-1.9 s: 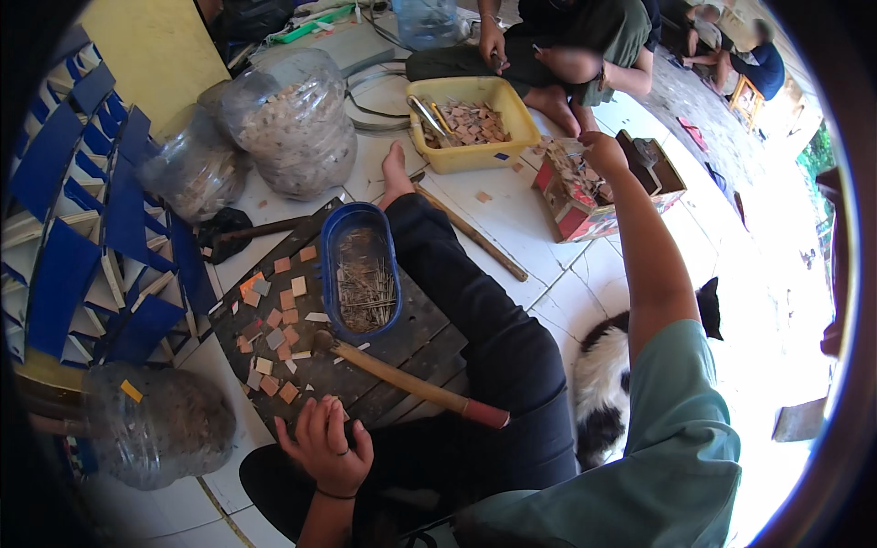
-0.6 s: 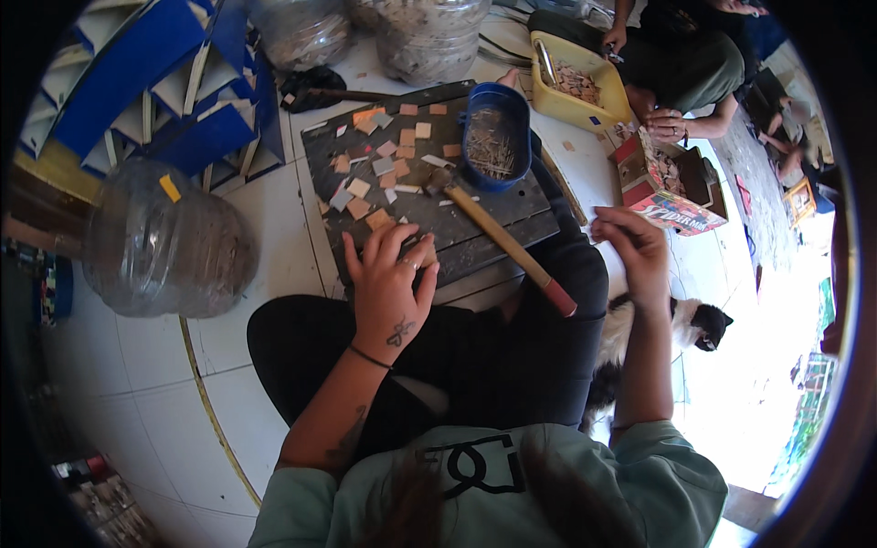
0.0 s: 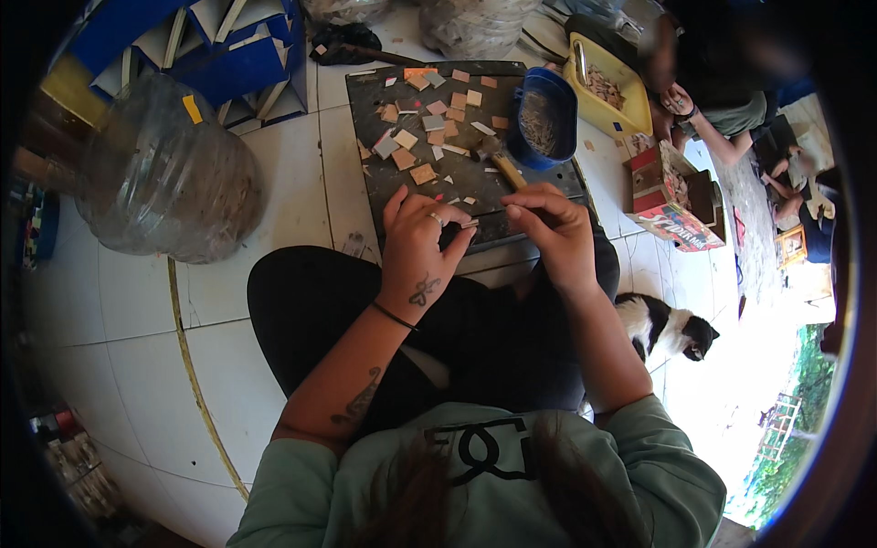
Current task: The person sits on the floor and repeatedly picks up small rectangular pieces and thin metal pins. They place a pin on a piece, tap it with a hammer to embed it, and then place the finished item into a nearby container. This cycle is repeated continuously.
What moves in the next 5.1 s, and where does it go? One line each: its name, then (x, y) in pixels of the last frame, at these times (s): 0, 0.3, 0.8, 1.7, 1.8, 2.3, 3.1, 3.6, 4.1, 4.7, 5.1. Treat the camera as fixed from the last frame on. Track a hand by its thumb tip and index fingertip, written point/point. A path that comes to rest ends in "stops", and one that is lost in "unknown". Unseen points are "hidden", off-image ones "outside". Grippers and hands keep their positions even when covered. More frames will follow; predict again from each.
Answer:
wooden-handled hammer: (528, 193) (528, 193) (528, 193) (538, 206) (542, 207) (556, 265) (551, 221) (563, 212) stops
small rectangular piece: (467, 223) (470, 222) (471, 222) (476, 215) (474, 215) (472, 209) (472, 202) (494, 230) (505, 247) (514, 261) (502, 237)
thin metal pin: (496, 210) (480, 215) (478, 217) hidden hidden hidden hidden (500, 223) (518, 241) (524, 255) (508, 230)
left hand: (468, 229)/(463, 222) (469, 229)/(462, 223) (468, 229)/(463, 222) (475, 220)/(471, 218) (473, 218)/(472, 218) (469, 216)/(468, 215) (467, 214)/(465, 214) (488, 235)/(487, 226) (496, 242)/(512, 261) (506, 264)/(510, 291) (499, 241)/(504, 259)
right hand: (506, 214)/(501, 194) (488, 215)/(489, 200) (487, 214)/(489, 202) (564, 254)/(570, 211) (562, 250)/(569, 207) (581, 328)/(583, 280) (565, 272)/(572, 234) (505, 221)/(506, 212) (527, 239)/(520, 233) (532, 248)/(534, 256) (515, 221)/(517, 230)

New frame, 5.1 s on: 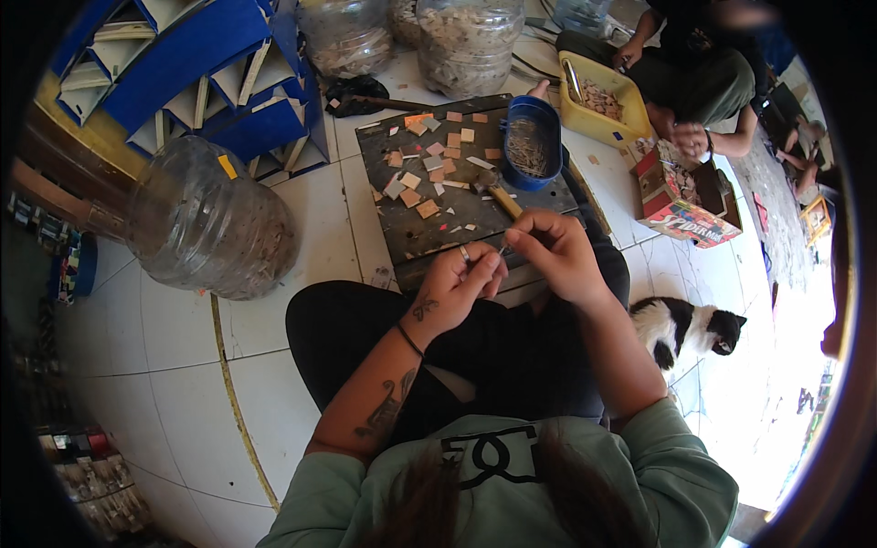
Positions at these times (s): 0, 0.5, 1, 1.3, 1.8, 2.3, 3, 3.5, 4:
wooden-handled hammer: (521, 216) (521, 216) (551, 238) (552, 265) (549, 261) (557, 257) (537, 231) (522, 224) (522, 224)
small rectangular piece: (499, 255) (481, 235) (485, 222) (483, 223) (481, 226) hidden hidden hidden hidden
left hand: (495, 258)/(504, 275) (480, 240)/(478, 237) (482, 227)/(477, 229) (481, 225)/(477, 229) (481, 227)/(477, 230) (479, 231)/(476, 234) (481, 238)/(479, 229) (504, 252)/(508, 238) (464, 275)/(463, 239)
right hand: (507, 239)/(511, 247) (531, 241)/(543, 216) (573, 296)/(568, 257) (585, 315)/(581, 262) (584, 317)/(578, 266) (584, 321)/(587, 267) (552, 271)/(549, 231) (554, 226)/(548, 225) (656, 161)/(655, 154)

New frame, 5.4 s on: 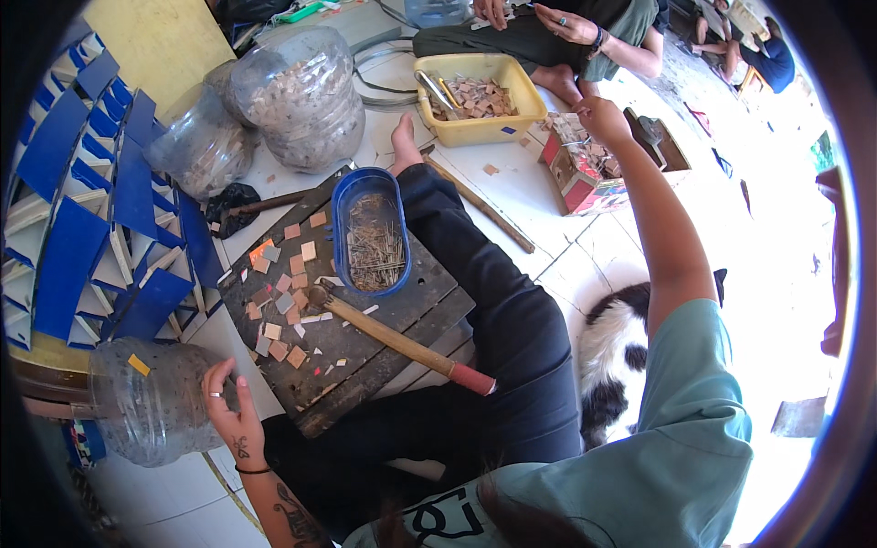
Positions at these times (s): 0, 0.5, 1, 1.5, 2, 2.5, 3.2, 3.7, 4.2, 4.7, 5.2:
small rectangular piece: hidden hidden hidden (314, 302) (361, 371) stops
thin metal pin: hidden hidden hidden (480, 334) (357, 368) stops
left hand: (239, 379)/(231, 363) (255, 363)/(244, 346) (285, 294)/(274, 272) (315, 305)/(308, 309) (361, 378)/(352, 375) stops
right hand: (578, 115)/(575, 112) (580, 137)/(581, 133) (590, 207)/(590, 205) (481, 326)/(468, 307) (367, 366)/(357, 354) (360, 374)/(348, 366) (360, 370)/(357, 360) stops

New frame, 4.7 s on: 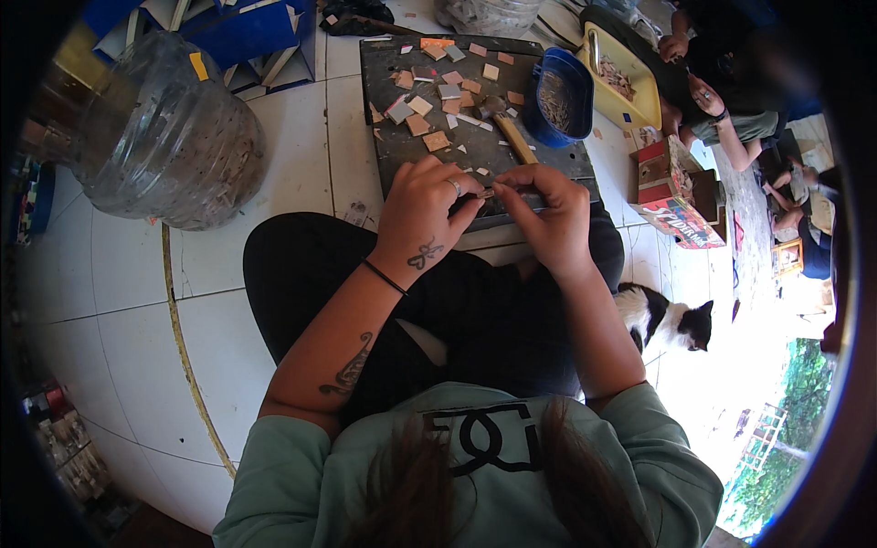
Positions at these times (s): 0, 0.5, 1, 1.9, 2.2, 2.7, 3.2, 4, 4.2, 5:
wooden-handled hammer: (530, 163) (530, 163) (530, 163) (561, 195) (582, 232) (569, 245) (567, 242) (555, 191) (541, 179) (535, 167)
small rectangular piece: (485, 193) (485, 193) (484, 192) (485, 174) (483, 173) (481, 173) (481, 173) (481, 174) (485, 190) hidden
left hand: (476, 202)/(474, 194) (476, 202)/(474, 193) (476, 201)/(475, 194) (485, 185)/(480, 185) (484, 186)/(478, 185) (483, 186)/(477, 187) (482, 186)/(476, 186) (479, 187)/(474, 187) (482, 190)/(480, 189) (472, 196)/(471, 140)
right hand: (500, 189)/(505, 181) (500, 189)/(505, 181) (500, 191)/(502, 184) (564, 248)/(571, 201) (599, 310)/(605, 258) (599, 310)/(602, 260) (599, 308)/(603, 259) (572, 249)/(577, 206) (546, 216)/(559, 174) (746, 69)/(762, 72)

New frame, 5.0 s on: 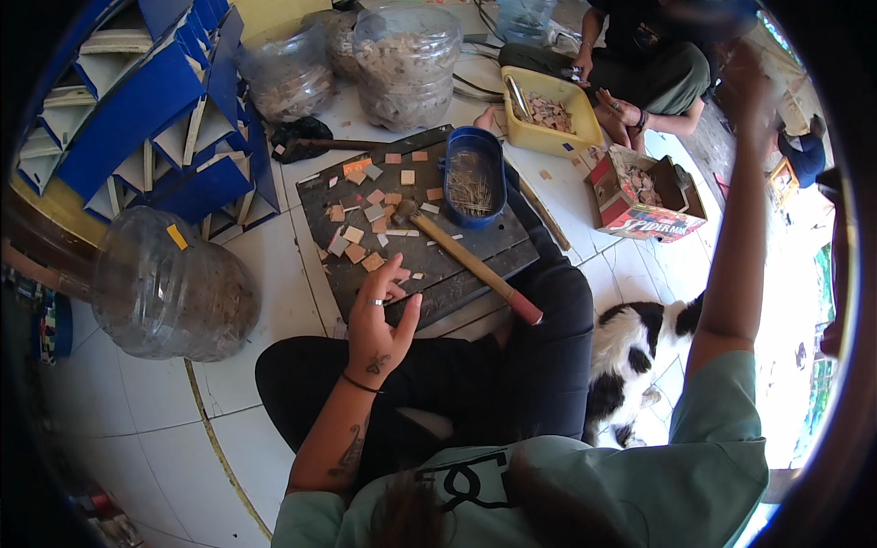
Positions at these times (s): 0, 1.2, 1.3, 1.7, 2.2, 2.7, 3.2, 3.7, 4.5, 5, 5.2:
wooden-handled hammer: (470, 263) (470, 263) (470, 263) (470, 263) (470, 263) (470, 263) (470, 263) (470, 263) (498, 265) stops
small rectangular piece: (373, 262) (373, 262) (373, 262) (356, 236) (359, 234) (424, 264) (427, 263) (423, 258) stops
thin metal pin: hidden hidden hidden (494, 179) (484, 170) (445, 255) (430, 257) (425, 254) hidden hidden hidden
left hand: (415, 298)/(398, 254) (445, 315)/(447, 297) (446, 315)/(447, 298) (363, 248)/(361, 241) (379, 262)/(371, 251) (423, 268)/(419, 261) stops
right hand: (638, 47)/(660, 36) (494, 198)/(497, 189) (490, 197)/(495, 184) (487, 181)/(492, 177) (488, 182)/(482, 177) (445, 242)/(448, 237) (434, 251)/(439, 245) (428, 254)/(433, 249) (550, 318)/(535, 287) stops

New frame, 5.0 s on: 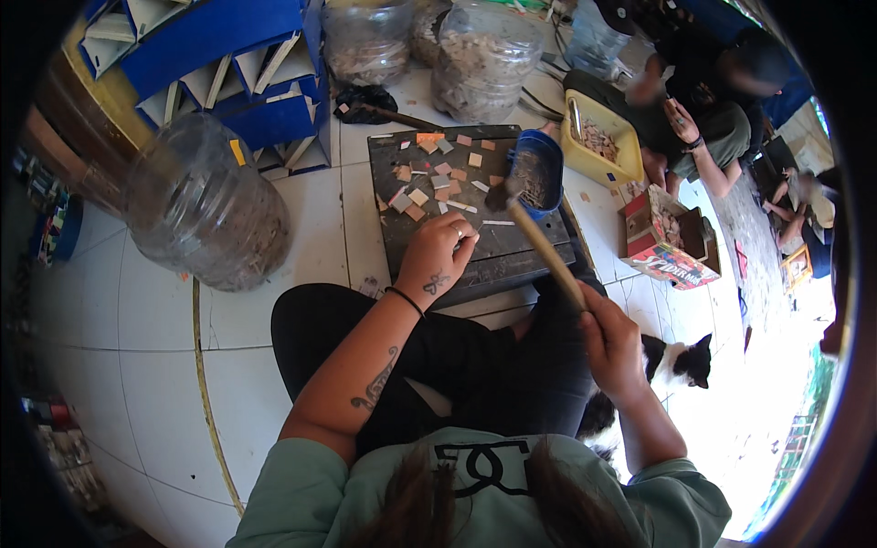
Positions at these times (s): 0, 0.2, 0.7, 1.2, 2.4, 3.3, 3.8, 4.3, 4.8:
wooden-handled hammer: (550, 256) (545, 256) (539, 255) (538, 265) (513, 240) stops
small rectangular piece: hidden hidden hidden hidden hidden hidden hidden (469, 210) (470, 246)
thin metal pin: hidden hidden hidden hidden hidden hidden hidden (546, 203) (480, 238)
left hand: (473, 238)/(471, 238) (473, 238)/(470, 239) (473, 238)/(471, 238) (472, 238)/(470, 238) (493, 327)/(507, 307) (413, 156)/(402, 123) (423, 159)/(420, 142) (454, 221)/(454, 213) (469, 251)/(465, 244)
right hand: (585, 314)/(580, 282) (586, 312)/(579, 279) (583, 311)/(575, 279) (572, 316)/(567, 284) (745, 113)/(774, 104) (535, 180)/(532, 168) (533, 192)/(536, 186) (544, 191)/(537, 190) (484, 236)/(488, 229)

